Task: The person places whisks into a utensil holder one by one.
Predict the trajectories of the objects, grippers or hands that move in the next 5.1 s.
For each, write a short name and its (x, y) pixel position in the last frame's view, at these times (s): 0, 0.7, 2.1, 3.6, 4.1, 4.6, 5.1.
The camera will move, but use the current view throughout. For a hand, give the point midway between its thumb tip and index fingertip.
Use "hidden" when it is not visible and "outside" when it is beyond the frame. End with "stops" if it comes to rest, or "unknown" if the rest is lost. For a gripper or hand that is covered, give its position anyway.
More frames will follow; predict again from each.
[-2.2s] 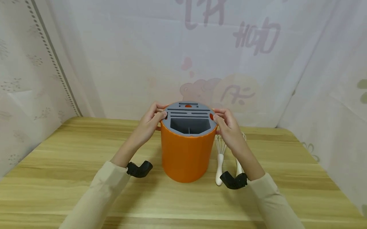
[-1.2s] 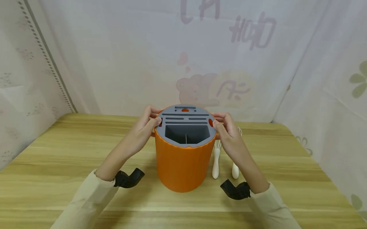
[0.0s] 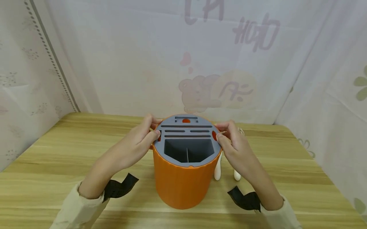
white whisk: (237, 154) (237, 154) (237, 154) (237, 154) (241, 150) (251, 134) (261, 118)
right hand: (213, 131) (212, 133) (238, 123) (235, 148) (240, 144) (253, 127) (267, 114)

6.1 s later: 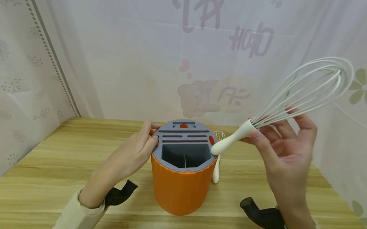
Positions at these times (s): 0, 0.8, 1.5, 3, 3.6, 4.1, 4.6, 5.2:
white whisk: (259, 122) (227, 130) (211, 138) (202, 155) (198, 158) (197, 159) (191, 162) (191, 162)
right hand: (269, 123) (233, 130) (217, 133) (207, 141) (205, 150) (203, 154) (215, 142) (223, 128)

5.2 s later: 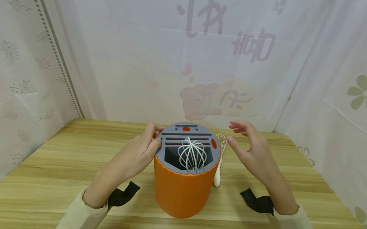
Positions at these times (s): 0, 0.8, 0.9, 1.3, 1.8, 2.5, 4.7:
white whisk: (220, 161) (220, 161) (220, 161) (220, 161) (220, 160) (222, 152) (189, 110)
right hand: (225, 131) (218, 131) (217, 132) (215, 135) (216, 139) (221, 132) (227, 82)

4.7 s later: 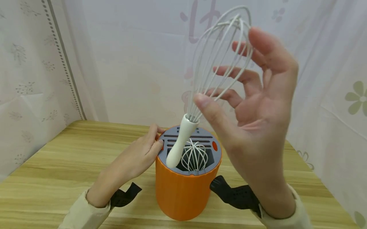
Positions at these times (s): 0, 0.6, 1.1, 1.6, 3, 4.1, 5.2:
white whisk: (195, 113) (183, 123) (171, 134) (172, 147) (178, 155) (181, 157) (181, 157)
left hand: (158, 138) (158, 137) (159, 136) (159, 134) (159, 136) (158, 138) (157, 150)

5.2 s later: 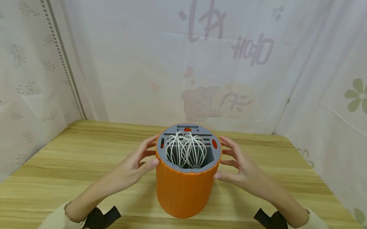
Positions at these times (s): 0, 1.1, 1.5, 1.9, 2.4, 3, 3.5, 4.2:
orange utensil holder: (187, 170) (188, 169) (190, 163) (192, 156) (194, 148) (193, 140) (193, 137) hidden
left hand: (157, 149) (162, 168) (164, 161) (167, 153) (170, 144) (172, 135) (171, 131) unknown
right hand: (213, 156) (205, 170) (206, 166) (207, 157) (207, 147) (207, 138) (206, 136) unknown

